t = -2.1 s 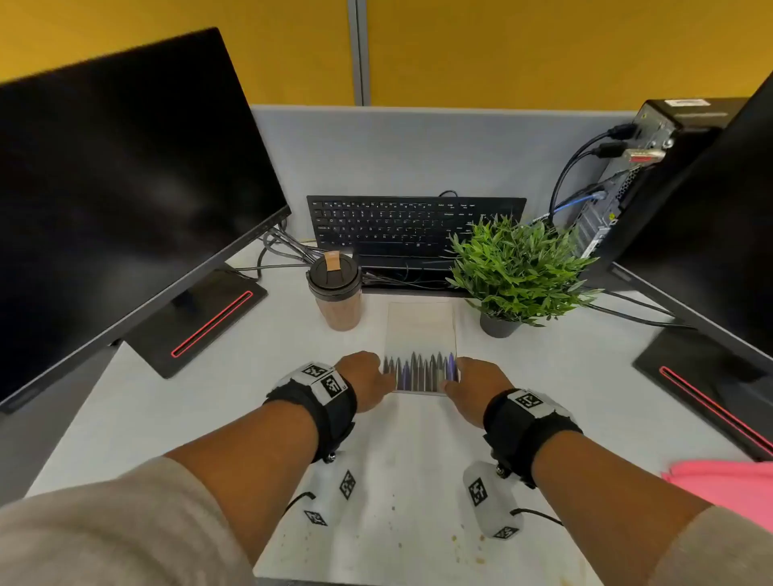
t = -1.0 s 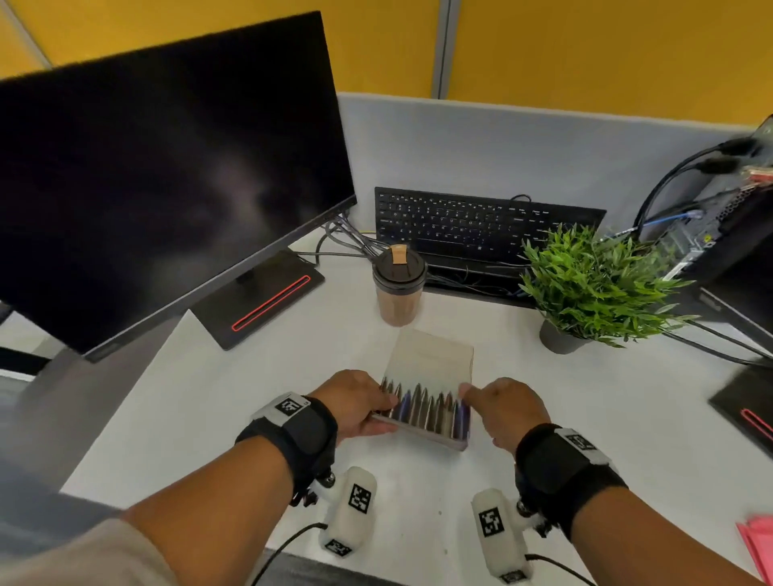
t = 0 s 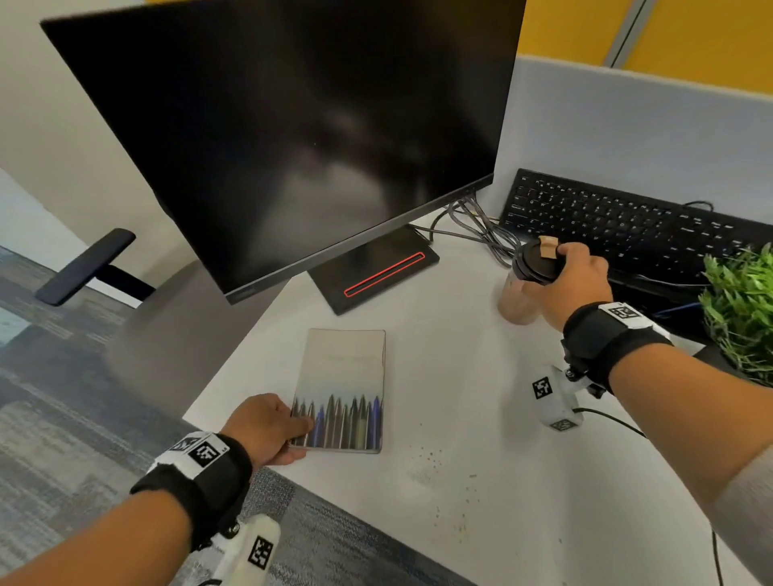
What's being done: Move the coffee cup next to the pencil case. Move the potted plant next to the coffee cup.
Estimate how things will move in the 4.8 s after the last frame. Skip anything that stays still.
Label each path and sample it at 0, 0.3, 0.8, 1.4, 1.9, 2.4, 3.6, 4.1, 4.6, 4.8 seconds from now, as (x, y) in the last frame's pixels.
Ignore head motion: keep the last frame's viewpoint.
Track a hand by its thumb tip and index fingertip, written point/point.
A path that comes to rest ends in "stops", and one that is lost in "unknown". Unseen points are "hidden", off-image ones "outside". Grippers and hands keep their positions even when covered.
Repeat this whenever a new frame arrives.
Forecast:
beige pencil case with pen print: (341, 389) (344, 390) (341, 372) (342, 373) (339, 375) stops
brown coffee cup with black lid: (529, 280) (521, 278) (417, 285) (392, 283) stops
green potted plant: (743, 320) (743, 320) (743, 320) (743, 320) (743, 320) (719, 320) hidden (342, 342) (312, 313) (313, 314)
left hand: (313, 420)/(290, 423) (338, 432)/(323, 374) (325, 430)/(338, 365) (323, 428)/(342, 367) (594, 384)/(578, 346) (733, 388)/(688, 351) unknown
right hand: (525, 281)/(557, 253) (512, 278)/(548, 249) (403, 292)/(428, 254) (382, 300)/(409, 254) (663, 394)/(679, 387) (747, 403)/outside unknown

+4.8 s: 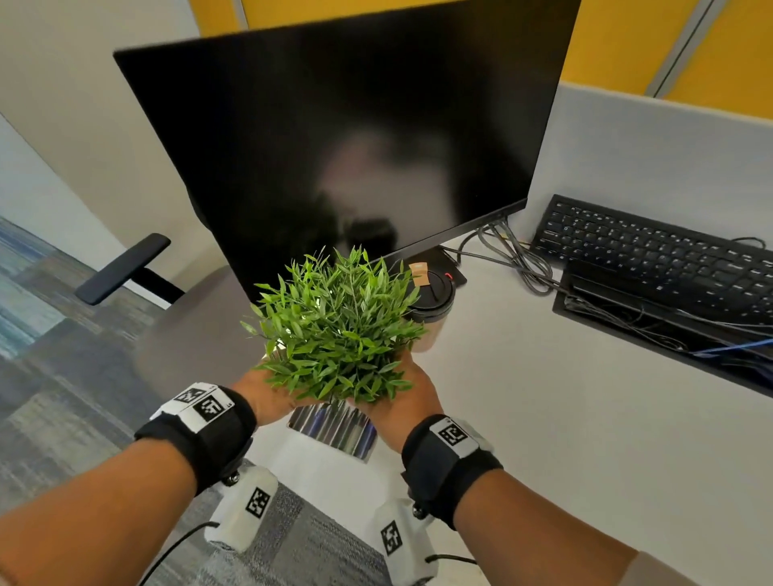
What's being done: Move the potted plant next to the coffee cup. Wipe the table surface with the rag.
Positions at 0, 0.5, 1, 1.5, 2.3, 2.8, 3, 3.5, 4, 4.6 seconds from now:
pink rag: outside outside outside outside outside outside outside outside (651, 564) (772, 546)
left hand: (296, 397)/(272, 382) (336, 492)/(325, 492) (563, 446)/(551, 377) outside/(772, 510) outside outside outside (698, 520)/(723, 501) (653, 495)/(678, 478) (616, 479)/(645, 468)
right hand: (354, 392)/(375, 356) (434, 419)/(440, 372) (573, 452)/(585, 418) outside outside outside outside outside outside/(670, 564) outside

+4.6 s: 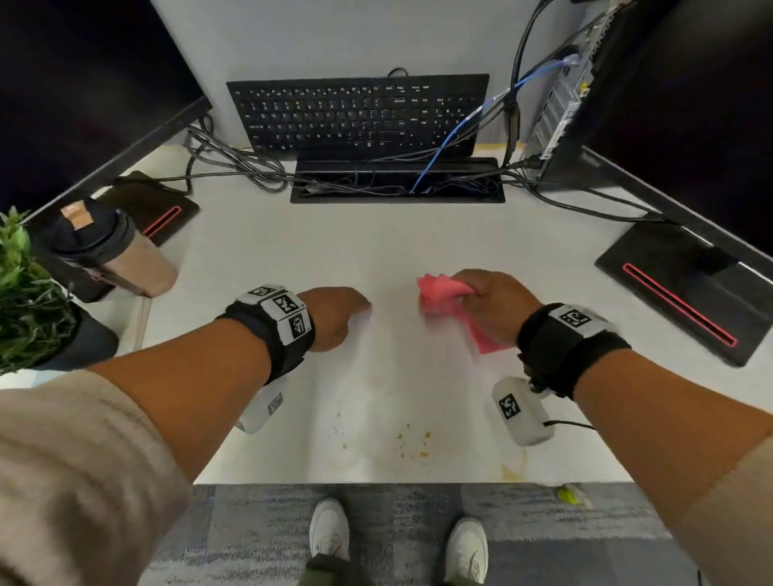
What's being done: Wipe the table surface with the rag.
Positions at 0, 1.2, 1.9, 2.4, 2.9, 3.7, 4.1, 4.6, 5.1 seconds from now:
pink rag: (459, 309) (325, 378) (297, 341) (286, 308) (256, 381) (251, 377) (269, 440) (273, 385) (339, 458)
left hand: (336, 319)/(368, 299) (258, 333)/(295, 308) (241, 325)/(261, 317) (210, 319)/(235, 317) (211, 356)/(232, 345) (245, 400)/(250, 366) (248, 471)/(266, 452) (267, 391)/(272, 381) (313, 463)/(329, 448)
right hand: (466, 297)/(442, 301) (300, 393)/(275, 384) (260, 353)/(232, 345) (258, 296)/(242, 302) (208, 399)/(201, 408) (326, 351)/(314, 330) (335, 352)/(318, 334) (340, 349)/(321, 331) (342, 352)/(322, 336)

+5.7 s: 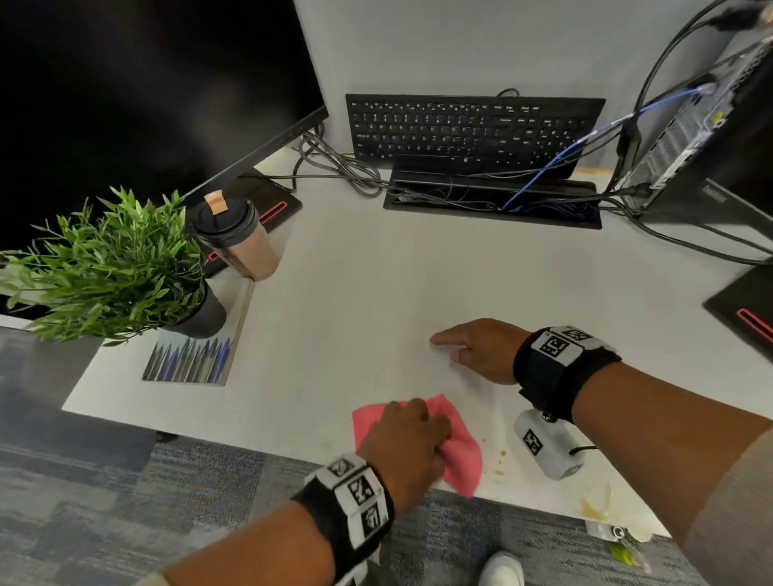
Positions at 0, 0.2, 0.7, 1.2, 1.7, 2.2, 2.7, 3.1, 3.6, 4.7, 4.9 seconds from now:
pink rag: (423, 442) (445, 470) (432, 422) (339, 412) (441, 490) (473, 389) (501, 507) (486, 406) (520, 479) (472, 440) (422, 431)
left hand: (441, 454)/(445, 442) (460, 478)/(465, 460) (450, 438)/(452, 420) (356, 437)/(353, 419) (460, 505)/(466, 481) (494, 403)/(495, 386) (526, 531)/(530, 508) (511, 440)/(512, 418) (522, 461)/(519, 445) (469, 436)/(481, 431) (410, 402)/(430, 398)
right hand: (452, 350)/(431, 338) (454, 354)/(433, 341) (474, 346)/(451, 335) (459, 354)/(436, 340) (467, 354)/(446, 342) (512, 331)/(493, 326) (513, 382)/(491, 379) (502, 431)/(501, 406) (549, 463)/(530, 460) (442, 490)/(440, 467) (376, 458)/(366, 434)

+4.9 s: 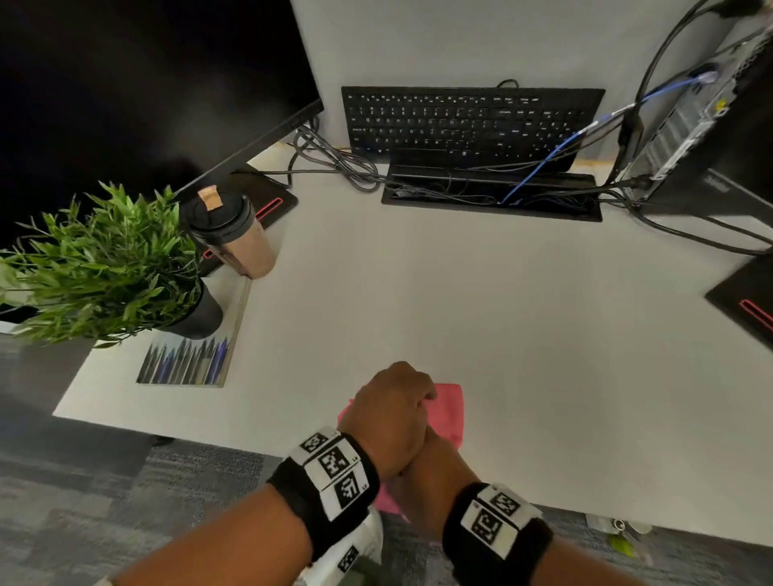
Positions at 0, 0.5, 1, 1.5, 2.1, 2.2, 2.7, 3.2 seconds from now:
pink rag: (429, 429) (332, 441) (500, 451) (511, 445) (429, 410) (407, 410) (362, 420) (475, 442)
left hand: (417, 400)/(436, 395) (386, 384)/(403, 385) (441, 413)/(459, 411) (541, 497)/(523, 447) (412, 457)/(414, 439) (383, 455)/(388, 431) (354, 477)/(349, 460) (455, 486)/(468, 458)
right hand: (383, 457)/(371, 433) (348, 457)/(318, 433) (525, 473)/(504, 471) (548, 471)/(520, 437) (421, 475)/(430, 438) (393, 467)/(403, 432) (379, 476)/(356, 455) (486, 492)/(474, 482)

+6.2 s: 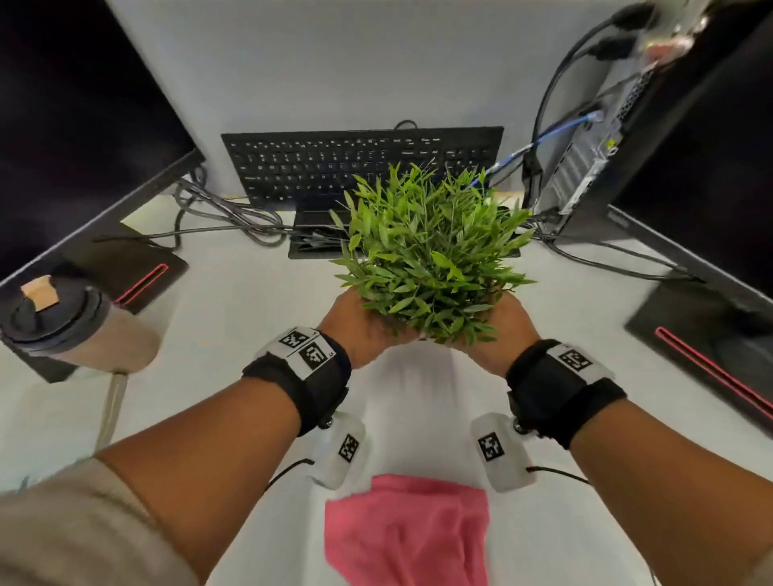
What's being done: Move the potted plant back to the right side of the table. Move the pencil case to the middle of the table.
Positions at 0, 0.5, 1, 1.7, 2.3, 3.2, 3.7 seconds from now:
beige pencil case with pen print: (58, 429) (58, 429) (58, 429) (58, 429) (58, 429) (159, 461) (283, 397)

